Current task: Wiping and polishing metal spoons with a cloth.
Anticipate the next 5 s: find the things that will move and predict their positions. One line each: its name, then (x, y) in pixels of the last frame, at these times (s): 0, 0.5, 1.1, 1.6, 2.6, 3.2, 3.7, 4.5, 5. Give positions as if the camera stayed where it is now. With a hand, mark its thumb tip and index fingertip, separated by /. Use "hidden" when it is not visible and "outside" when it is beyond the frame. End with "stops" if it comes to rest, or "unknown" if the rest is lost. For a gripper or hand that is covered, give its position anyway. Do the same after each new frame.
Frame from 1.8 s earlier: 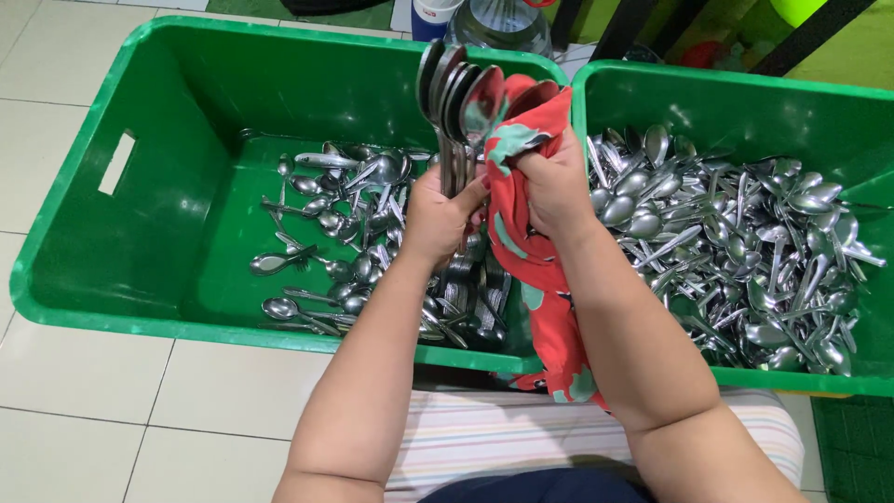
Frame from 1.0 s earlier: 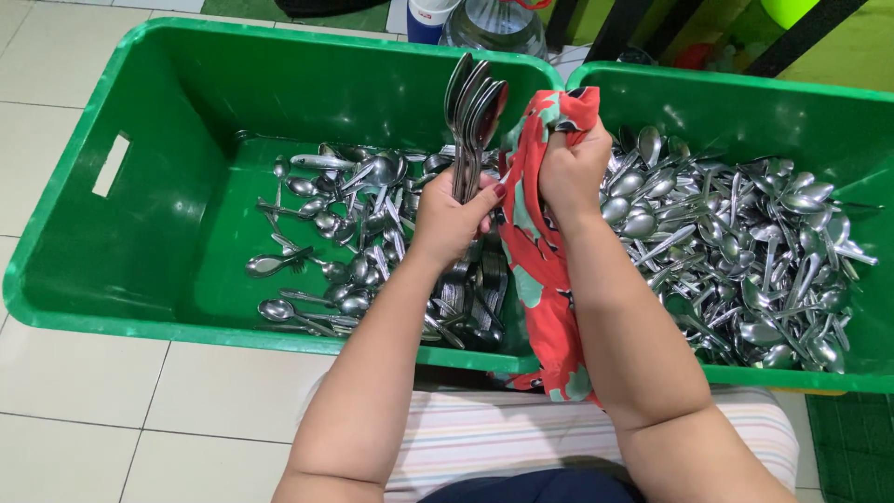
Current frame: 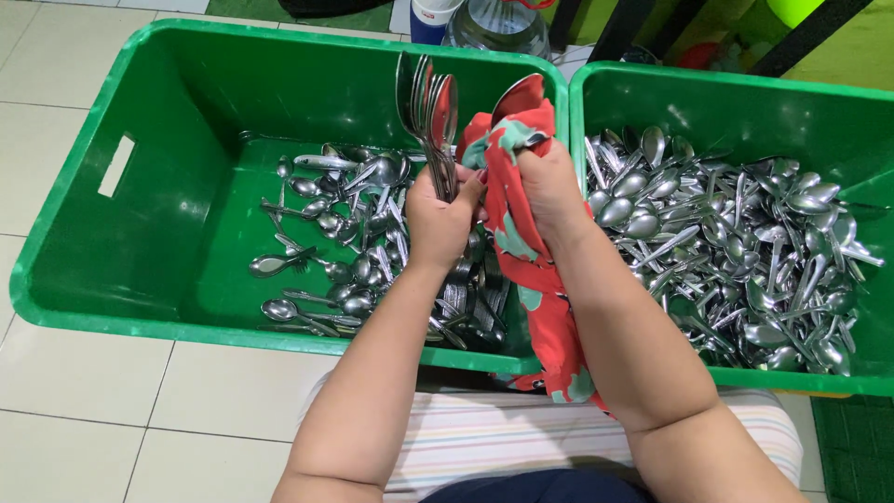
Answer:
red patterned cloth: (531, 245) (528, 245) (545, 231) (536, 235) (537, 232) (533, 230) (528, 239) (539, 234) (541, 234)
bunch of metal spoons: (434, 126) (434, 123) (442, 125) (438, 125) (424, 131) (468, 118) (454, 121) (464, 121) (462, 123)
metal spoon: (503, 123) (509, 119) (552, 121) (556, 107) (659, 68) hidden hidden hidden hidden
metal spoon: hidden hidden hidden hidden hidden hidden (527, 117) (517, 152) (520, 147)
left hand: (484, 173)/(479, 180) (466, 155)/(474, 179) (485, 168)/(469, 183) (481, 166)/(463, 178) (453, 156)/(463, 134) (480, 174)/(490, 171) (492, 176)/(484, 182) stops
right hand: (487, 148)/(483, 143) (487, 152)/(491, 143) (553, 120)/(556, 116) (526, 136)/(536, 125) (559, 115)/(573, 101) (538, 119)/(554, 129) (501, 146)/(515, 116) (566, 129)/(566, 122) (554, 119)/(541, 114)

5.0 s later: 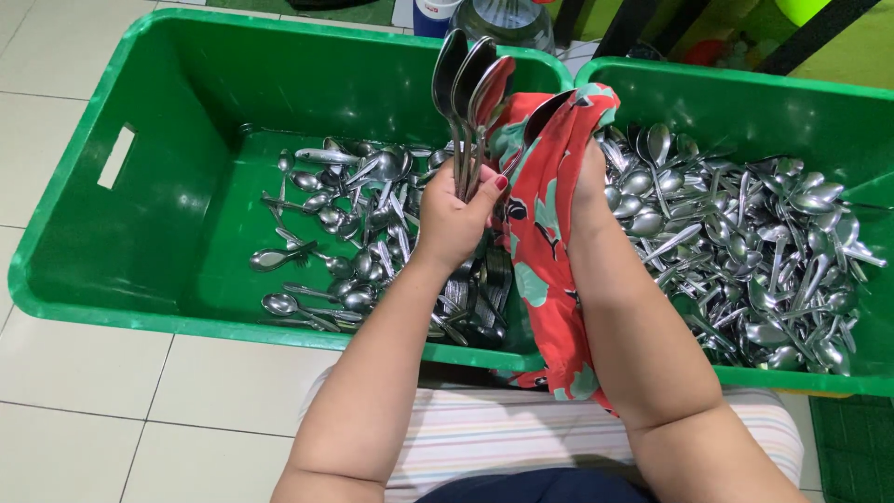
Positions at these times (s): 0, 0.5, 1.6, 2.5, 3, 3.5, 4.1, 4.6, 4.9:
bunch of metal spoons: (467, 117) (449, 115) (437, 112) (424, 110) (480, 120) (467, 116) (478, 118) (457, 114) (445, 114)
metal spoon: (525, 142) (520, 119) (554, 96) hidden hidden hidden hidden hidden hidden
metal spoon: hidden hidden hidden hidden hidden hidden (522, 159) (517, 137) (514, 115)
left hand: (500, 178)/(493, 181) (486, 170)/(477, 175) (478, 155)/(463, 178) (473, 148)/(460, 170) (488, 173)/(503, 166) (499, 176)/(490, 174) (502, 179)/(495, 178) (491, 173)/(487, 175) (489, 168)/(477, 172)
right hand: (560, 115)/(546, 109) (506, 136)/(497, 140) (514, 133)/(523, 125) (589, 109)/(560, 101) (580, 93)/(557, 81) (521, 136)/(533, 108) (567, 112)/(586, 86) (558, 131)/(545, 116) (518, 135)/(514, 125)

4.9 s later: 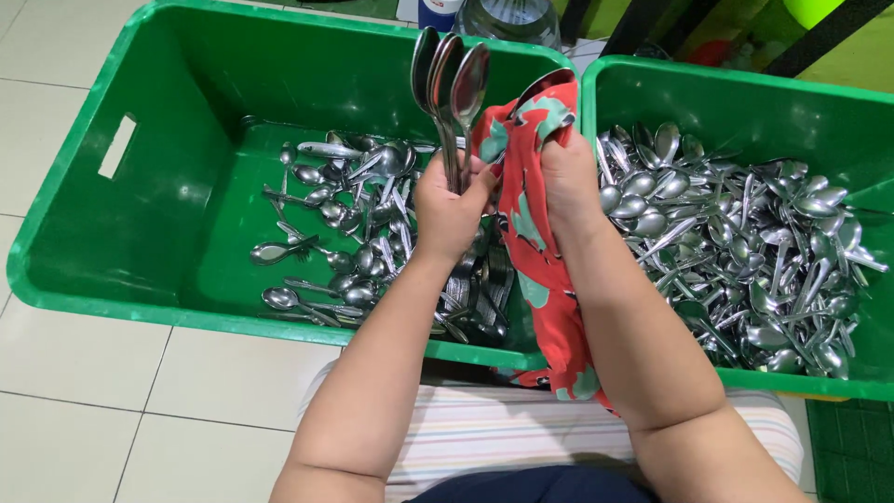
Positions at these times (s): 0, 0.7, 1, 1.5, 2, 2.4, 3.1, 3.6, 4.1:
red patterned cloth: (534, 235) (551, 230) (550, 229) (526, 233) (531, 229) (548, 223) (534, 233) (543, 229) (550, 226)
bunch of metal spoons: (451, 112) (462, 111) (448, 107) (441, 110) (442, 103) (452, 105) (468, 114) (480, 113) (472, 114)
metal spoon: (521, 115) (561, 119) (560, 119) (559, 79) (595, 57) hidden hidden hidden hidden
metal spoon: hidden hidden hidden hidden hidden (491, 114) (509, 146) (521, 167) (533, 145)
left hand: (494, 167)/(483, 171) (489, 169)/(491, 168) (489, 158)/(478, 165) (487, 151)/(472, 165) (455, 159)/(475, 154) (478, 161)/(483, 146) (502, 174)/(499, 167) stops
right hand: (524, 135)/(521, 124) (569, 108)/(552, 116) (577, 97)/(556, 105) (497, 143)/(503, 134) (528, 134)/(522, 118) (612, 113)/(578, 102) (510, 139)/(520, 121) (552, 118)/(564, 102) (601, 112)/(586, 109)

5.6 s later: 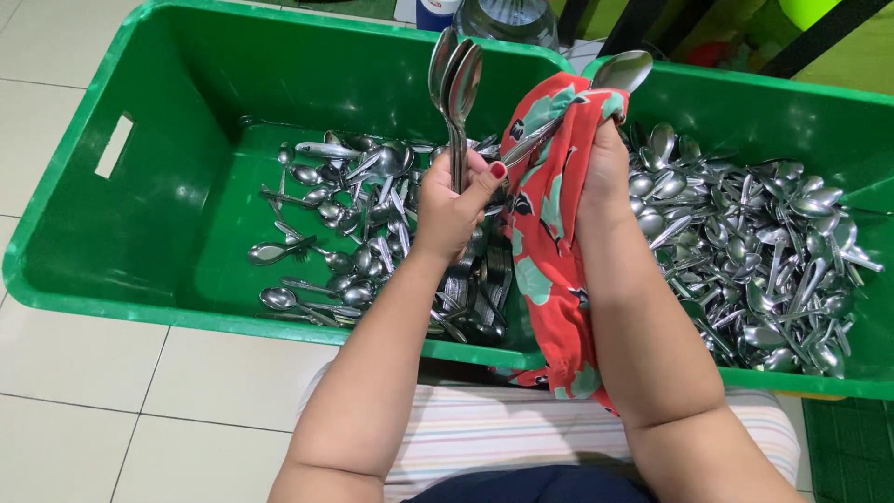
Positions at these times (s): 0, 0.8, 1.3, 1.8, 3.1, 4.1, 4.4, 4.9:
red patterned cloth: (549, 226) (531, 236) (552, 225) (533, 233) (548, 231) (548, 232) (549, 232) (532, 236)
bunch of metal spoons: (455, 112) (438, 110) (455, 106) (475, 117) (478, 124) (461, 116) (453, 113) (441, 114)
metal spoon: (566, 115) (581, 75) (677, 101) hidden hidden hidden hidden hidden
metal spoon: hidden hidden hidden (535, 108) (527, 146) (563, 120) (561, 120) (557, 89)
left hand: (498, 164)/(485, 169) (478, 151)/(474, 163) (474, 153)/(486, 135) (507, 175)/(501, 183) (505, 179)/(502, 190) (497, 169)/(482, 177) (494, 161)/(480, 173) (497, 155)/(473, 169)
right hand: (579, 102)/(574, 118) (508, 145)/(502, 147) (615, 108)/(631, 86) (520, 138)/(532, 116) (569, 123)/(555, 122) (583, 113)/(563, 118) (569, 112)/(564, 119) (513, 145)/(518, 132)

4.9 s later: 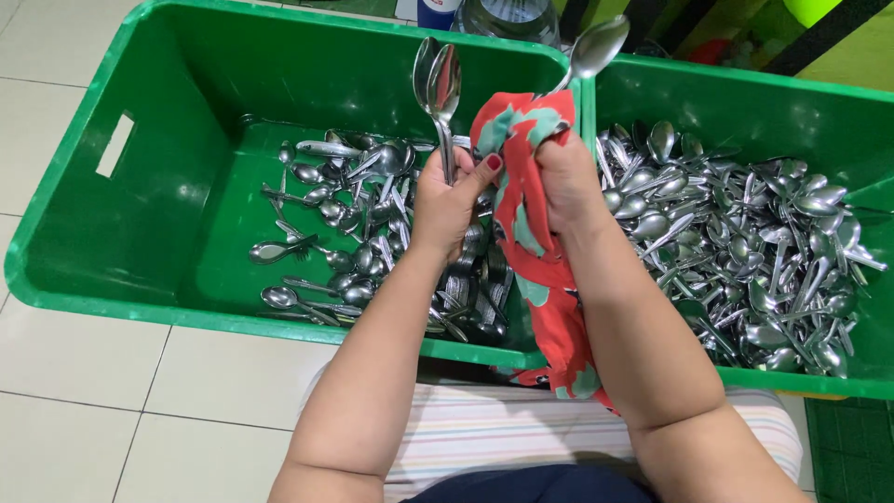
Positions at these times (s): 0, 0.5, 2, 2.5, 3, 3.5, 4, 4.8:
red patterned cloth: (532, 235) (551, 223) (547, 231) (547, 230) (533, 239) (550, 231) (534, 235) (551, 225)
metal spoon: (559, 87) (675, 63) hidden hidden hidden hidden hidden hidden
metal spoon: hidden hidden (524, 162) (523, 139) (522, 116) (562, 120) (558, 107) (659, 120)
metal spoon: hidden hidden (479, 122) (465, 118) (452, 119) (458, 118) stops
left hand: (498, 153)/(474, 168) (450, 159)/(482, 149) (506, 179)/(504, 177) (494, 172)/(495, 168) (493, 169)/(492, 171) (478, 167)/(491, 167) (494, 149)/(497, 174) (462, 153)/(492, 176)
right hand: (513, 143)/(519, 130) (606, 99)/(601, 95) (565, 111)/(570, 92) (570, 124)/(559, 119) (500, 146)/(509, 147) (575, 117)/(569, 120) (524, 134)/(527, 131) (628, 112)/(584, 103)

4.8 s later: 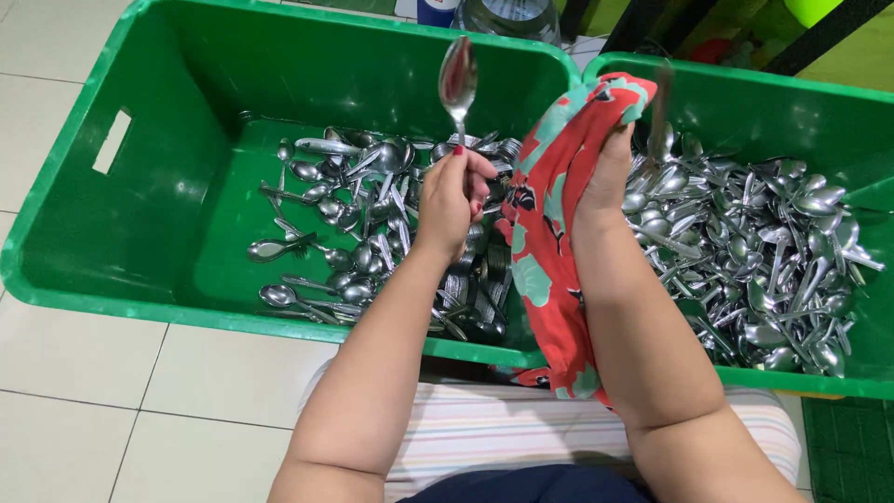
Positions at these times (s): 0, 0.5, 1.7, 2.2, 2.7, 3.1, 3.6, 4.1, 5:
red patterned cloth: (550, 224) (535, 238) (533, 239) (531, 246) (552, 230) (533, 233) (556, 220) (500, 259) (540, 218)
metal spoon: (460, 119) hidden (511, 129) (509, 124) (560, 119) (569, 98) (683, 125) hidden hidden
left hand: (461, 151)/(492, 174) (507, 183)/(504, 214) (497, 173)/(503, 196) (479, 182)/(491, 180) (497, 167)/(500, 159) (491, 159)/(476, 173) (477, 149)/(466, 131) (412, 170)/(504, 115) (422, 128)/(444, 115)
right hand: (628, 110)/(583, 101) (510, 141)/(518, 118) (526, 135)/(524, 134) (494, 147)/(500, 151) (573, 115)/(574, 122) (531, 153)/(527, 134) (637, 109)/(589, 92) (462, 185)/(510, 106) (586, 137)/(560, 128)

